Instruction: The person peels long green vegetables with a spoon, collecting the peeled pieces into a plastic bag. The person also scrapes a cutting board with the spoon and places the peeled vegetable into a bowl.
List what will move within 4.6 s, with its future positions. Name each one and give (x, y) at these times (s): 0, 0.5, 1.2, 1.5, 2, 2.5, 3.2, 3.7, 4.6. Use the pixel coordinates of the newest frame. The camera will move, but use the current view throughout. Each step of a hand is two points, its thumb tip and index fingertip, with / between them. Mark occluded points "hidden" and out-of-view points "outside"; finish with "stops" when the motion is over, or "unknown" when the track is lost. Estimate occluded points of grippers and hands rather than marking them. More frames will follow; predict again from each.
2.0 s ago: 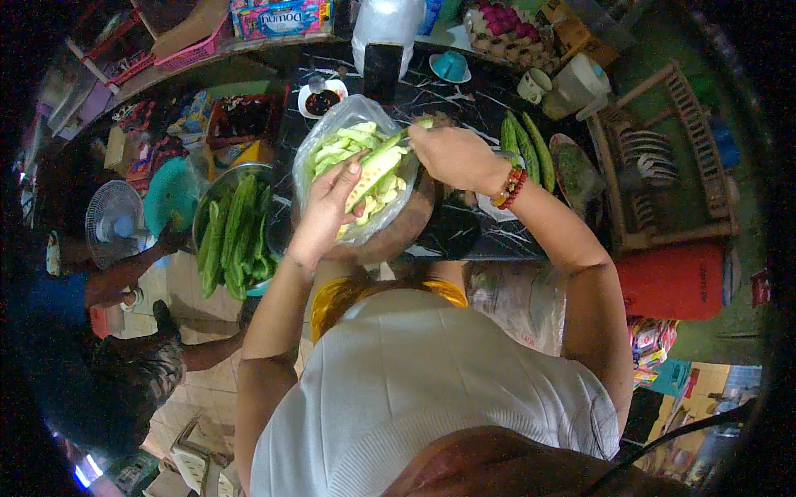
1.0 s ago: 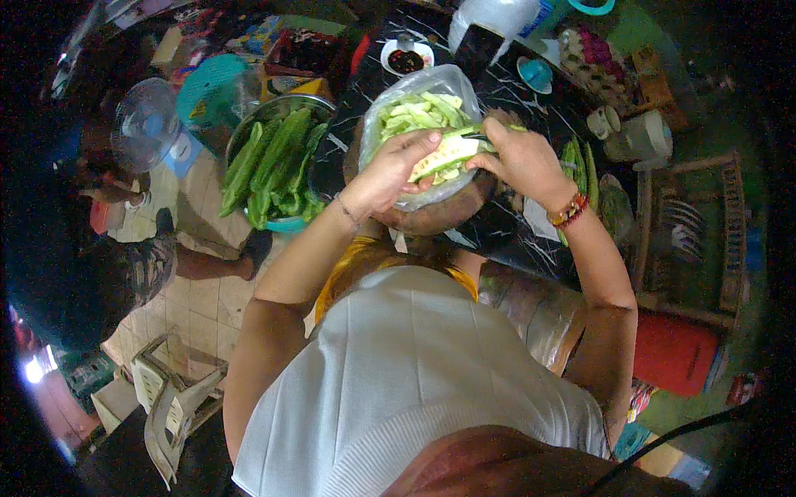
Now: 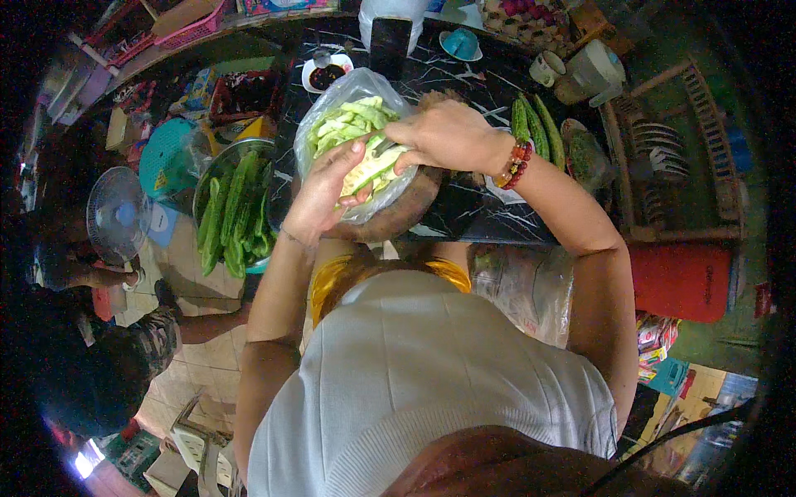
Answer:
halved green bitter gourd: (388, 159) (392, 135) (280, 102) (302, 111) (351, 103) (376, 102) (347, 95) (327, 101) (384, 93)
left hand: (358, 142)/(378, 142) (334, 140)/(354, 146) (233, 147)/(261, 135) (262, 143)/(287, 123) (312, 115)/(338, 108) (335, 117)/(363, 126) (307, 101)/(336, 105) (282, 114)/(311, 104) (315, 107)/(341, 104)
right hand: (400, 171)/(403, 139) (415, 168)/(416, 151) (355, 133)/(380, 98) (386, 79)/(398, 82) (364, 115)/(368, 104) (365, 155)/(358, 130) (381, 162)/(393, 135) (357, 111)/(371, 100) (333, 163)/(337, 132)

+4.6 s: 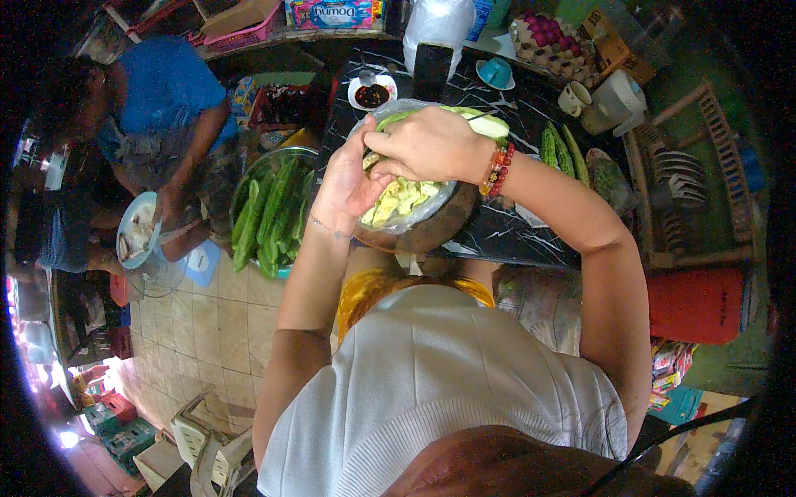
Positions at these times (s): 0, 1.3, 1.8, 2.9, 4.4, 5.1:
halved green bitter gourd: (429, 113) (354, 132) (384, 128) (398, 120) (413, 81) (425, 83)
metal spoon: hidden (395, 93) (413, 105) hidden hidden hidden
left hand: (366, 120)/(389, 120) (378, 149)/(382, 125) (306, 129)/(368, 114) (393, 177)/(388, 129) (370, 110)/(389, 102) (347, 99)/(389, 106)
right hand: (380, 173)/(386, 145) (367, 114)/(368, 101) (438, 104)/(411, 91) (424, 119)/(417, 108) (402, 147)/(405, 139) (401, 146)/(397, 132)

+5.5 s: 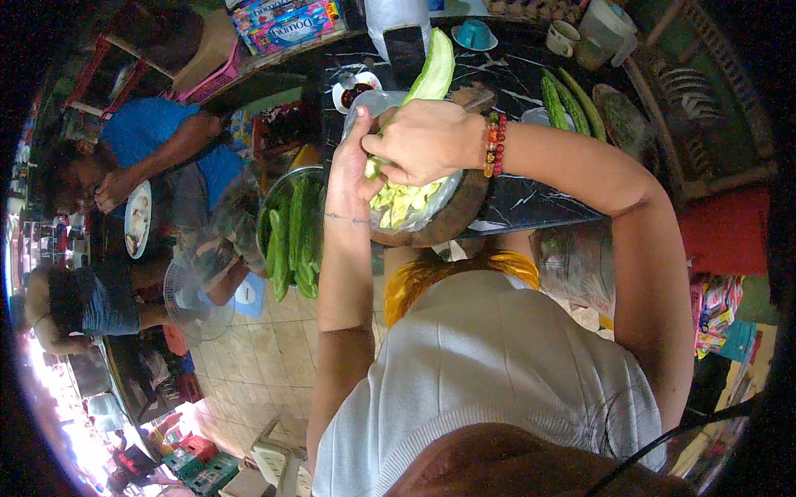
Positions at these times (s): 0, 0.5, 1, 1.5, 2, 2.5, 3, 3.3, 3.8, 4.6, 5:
halved green bitter gourd: (425, 87) (431, 85) (339, 95) (258, 218) (276, 235) (300, 205) hidden hidden hidden hidden hidden
halved green bitter gourd: (553, 107) (553, 107) (553, 107) (553, 107) (553, 107) (553, 107) (553, 107) (570, 114) (563, 114) (388, 123) (405, 127)
metal spoon: hidden hidden hidden hidden (501, 104) (533, 140) (522, 169) (569, 144) (567, 194) (477, 112) (415, 108)
left hand: (360, 107)/(389, 109) (376, 118)/(394, 113) (316, 117)/(324, 101) (266, 246)/(250, 234) (278, 260)/(269, 251) (318, 229)/(315, 229) (353, 194)/(319, 169) (392, 178)/(375, 141) (445, 200)/(440, 172) (422, 176)/(387, 132) (430, 168)/(397, 134)
right hand: (391, 165)/(391, 145) (389, 174)/(387, 156) (407, 152)/(418, 131) (405, 134)/(426, 101) (485, 114)/(498, 103) (522, 146)/(534, 142) (515, 181)/(528, 163) (570, 155)/(575, 146) (560, 131)/(542, 136) (491, 102)/(475, 121) (440, 102)/(434, 94)

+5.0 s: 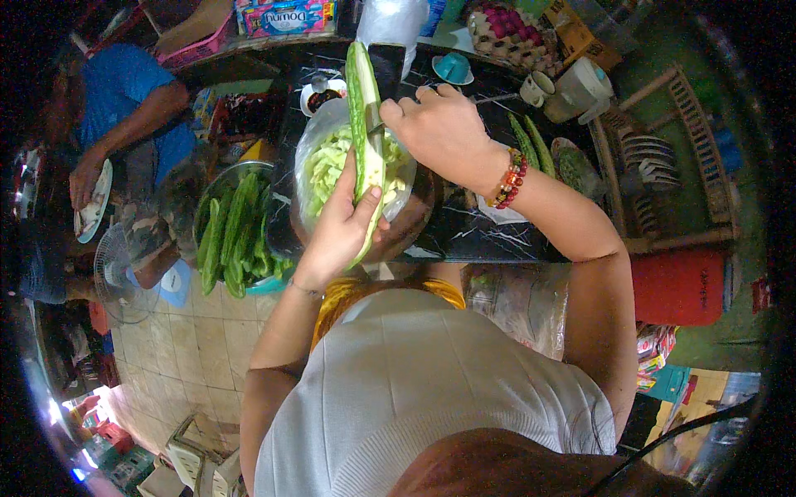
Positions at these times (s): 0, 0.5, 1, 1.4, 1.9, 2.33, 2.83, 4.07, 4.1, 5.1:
halved green bitter gourd: (367, 143) (394, 133) (401, 164) (401, 168) (403, 170) (396, 178) (405, 181) (327, 132) (331, 134) (359, 120)
metal spoon: (379, 127) (401, 141) (420, 131) (421, 132) (425, 132) (420, 138) hidden hidden hidden hidden
left hand: (381, 187)/(355, 148) (390, 186)/(381, 150) (384, 167)/(401, 167) (384, 163)/(404, 183) (387, 168)/(403, 184) (381, 158)/(399, 176) (393, 167)/(405, 190) (309, 146)/(325, 131) (312, 147)/(329, 133) (336, 138)/(355, 136)
right hand: (406, 126)/(401, 117) (412, 148)/(423, 136) (419, 159)/(424, 150) (420, 161)/(422, 152) (421, 164)/(428, 155) (406, 176)/(403, 162) (420, 192)/(423, 161) (343, 130)/(354, 114) (345, 135)/(356, 119) (357, 176)/(361, 144)

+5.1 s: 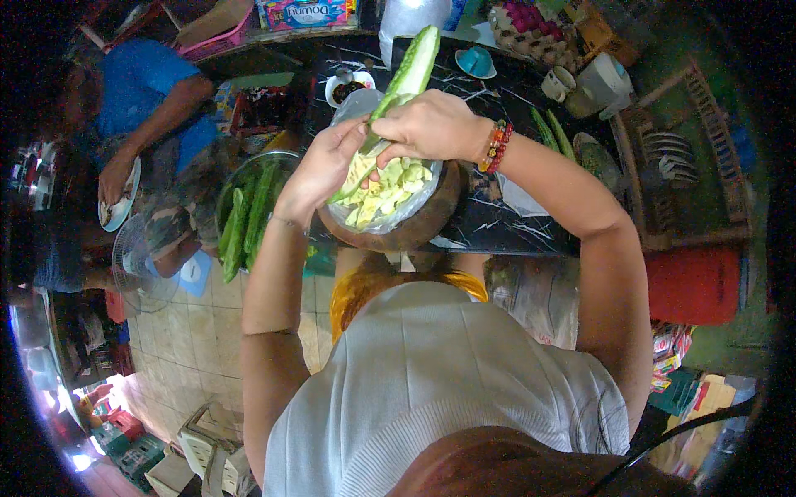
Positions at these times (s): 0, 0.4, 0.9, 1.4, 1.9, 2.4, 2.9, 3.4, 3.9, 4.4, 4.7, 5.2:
halved green bitter gourd: (388, 109) (343, 107) (355, 95) (373, 85) (387, 84) (408, 95) (405, 100) (375, 146) (405, 92) (374, 87) (354, 87) (372, 79)
metal spoon: hidden hidden (368, 118) (382, 124) (374, 126) (485, 108) (476, 103) (438, 113) (402, 123) (368, 135) (376, 124) (389, 106)
left hand: (366, 126)/(384, 124) (329, 126)/(343, 105) (341, 127)/(345, 104) (356, 113)/(360, 93) (356, 110)/(370, 96) (358, 116)/(380, 109) (357, 116)/(382, 110) (373, 127)/(382, 124) (364, 123)/(368, 106) (342, 113)/(346, 100) (332, 114)/(334, 97) (353, 114)/(352, 90)
right hand: (386, 164)/(390, 132) (384, 145)/(400, 121) (379, 112)/(378, 92) (393, 124)/(401, 113) (385, 125)/(392, 112) (386, 146)/(392, 127) (376, 165)/(381, 133) (379, 168)/(391, 136) (377, 153)/(390, 131) (374, 147)/(386, 130) (388, 135)/(405, 126) (402, 107)/(413, 104)

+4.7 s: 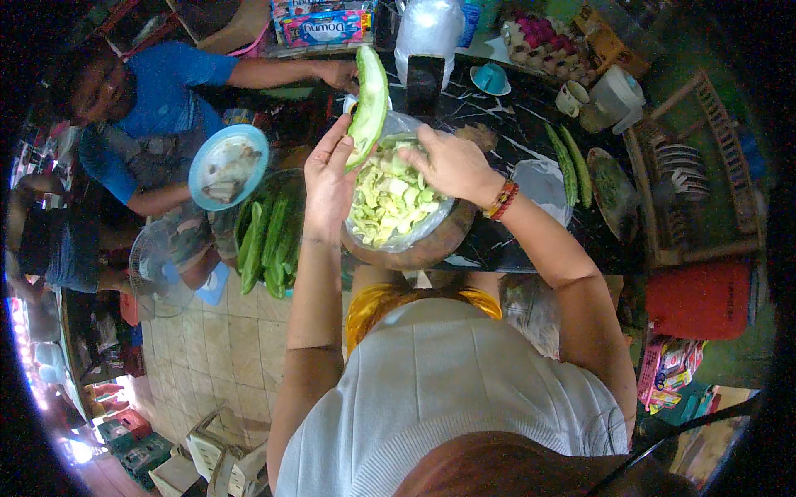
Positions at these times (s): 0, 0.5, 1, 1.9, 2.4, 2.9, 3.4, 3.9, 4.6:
halved green bitter gourd: (371, 107) (388, 99) (436, 87) (440, 80) (442, 88) (392, 92) (373, 57) (292, 108) (293, 153)
metal spoon: (392, 144) (405, 127) (409, 142) (485, 215) (466, 239) (435, 137) (433, 141) (427, 143) (411, 147)
left hand: (349, 134)/(351, 117) (370, 134)/(369, 110) (382, 143)/(401, 109) (414, 120)/(423, 108) (411, 108)/(430, 111) (400, 108)/(407, 101) (405, 103)/(402, 89) (386, 116)/(360, 94) (389, 129)/(392, 110)
right hand: (404, 155)/(421, 146) (417, 128)/(428, 125) (424, 148)/(427, 141) (421, 156)/(431, 159) (405, 182)/(410, 201) (440, 144)/(448, 152) (426, 157)/(426, 141) (434, 153)/(444, 157) (425, 162)/(429, 148)

